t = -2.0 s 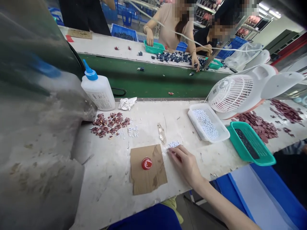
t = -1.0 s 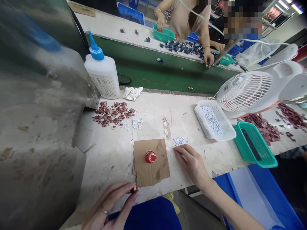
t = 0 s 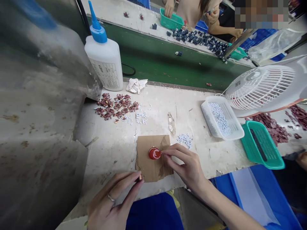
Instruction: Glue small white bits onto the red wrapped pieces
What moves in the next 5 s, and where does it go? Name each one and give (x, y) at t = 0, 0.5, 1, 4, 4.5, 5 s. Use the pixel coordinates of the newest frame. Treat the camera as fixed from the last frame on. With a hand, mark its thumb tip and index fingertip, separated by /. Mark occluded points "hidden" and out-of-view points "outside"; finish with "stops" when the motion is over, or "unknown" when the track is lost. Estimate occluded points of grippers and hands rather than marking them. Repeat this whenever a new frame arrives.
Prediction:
small red wrapped piece: (139, 178) (150, 183) (149, 182) (211, 82) stops
tiny white bit: (160, 153) (156, 178) (155, 181) hidden hidden hidden
left hand: (137, 183)/(140, 177) (144, 186)/(150, 183) (144, 187)/(150, 182) unknown
right hand: (167, 156)/(161, 156) (162, 180)/(157, 182) (160, 183)/(153, 183) (183, 150)/(179, 152) (187, 156)/(182, 154) (180, 151)/(178, 154)

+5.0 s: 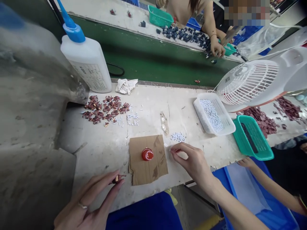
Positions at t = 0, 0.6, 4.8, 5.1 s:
small red wrapped piece: (117, 179) (118, 176) (193, 84) (193, 84)
tiny white bit: (170, 150) (152, 154) hidden hidden
right hand: (173, 151)/(171, 154) (158, 156)/(153, 157) stops

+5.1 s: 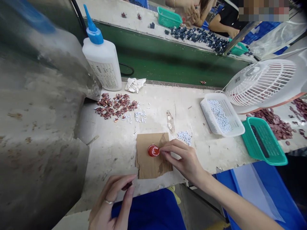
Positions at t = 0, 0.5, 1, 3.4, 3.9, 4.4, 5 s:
small red wrapped piece: (128, 185) (139, 182) (147, 182) (179, 97) stops
small red wrapped piece: hidden hidden hidden hidden hidden (129, 192) (137, 184)
tiny white bit: (159, 150) (162, 155) (155, 176) hidden hidden hidden hidden
tiny white bit: hidden hidden hidden hidden (179, 145) (178, 145) (159, 150)
left hand: (129, 189)/(133, 179) (138, 183)/(142, 177) (146, 183)/(145, 178) unknown
right hand: (165, 152)/(160, 153) (166, 156)/(163, 157) (159, 177)/(155, 178) (188, 147)/(183, 145) (182, 146)/(179, 147) (183, 148)/(178, 148) (165, 152)/(160, 152)

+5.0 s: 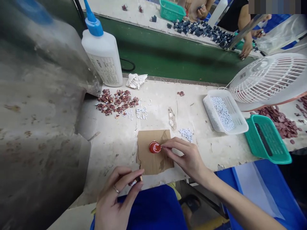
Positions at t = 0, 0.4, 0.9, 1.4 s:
small red wrapped piece: (138, 180) (138, 177) (141, 175) (151, 174)
tiny white bit: (160, 147) (160, 147) (160, 147) (158, 174)
left hand: (138, 181)/(142, 173) (139, 180)/(138, 174) (142, 176)/(141, 171) (146, 178)/(149, 171)
right hand: (167, 148)/(161, 149) (166, 148)/(161, 149) (166, 148)/(161, 149) (163, 173)/(158, 174)

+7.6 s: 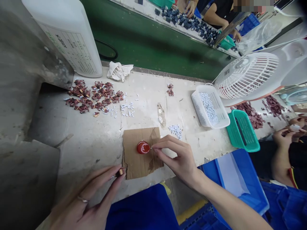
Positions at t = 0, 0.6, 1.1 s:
small red wrapped piece: (120, 172) (136, 182) (137, 183)
tiny white bit: (151, 148) (143, 180) (141, 182)
left hand: (119, 182)/(115, 170) (127, 185)/(134, 180) (125, 187)/(136, 181)
right hand: (157, 150)/(152, 150) (148, 182)/(143, 181) (155, 190)/(138, 185)

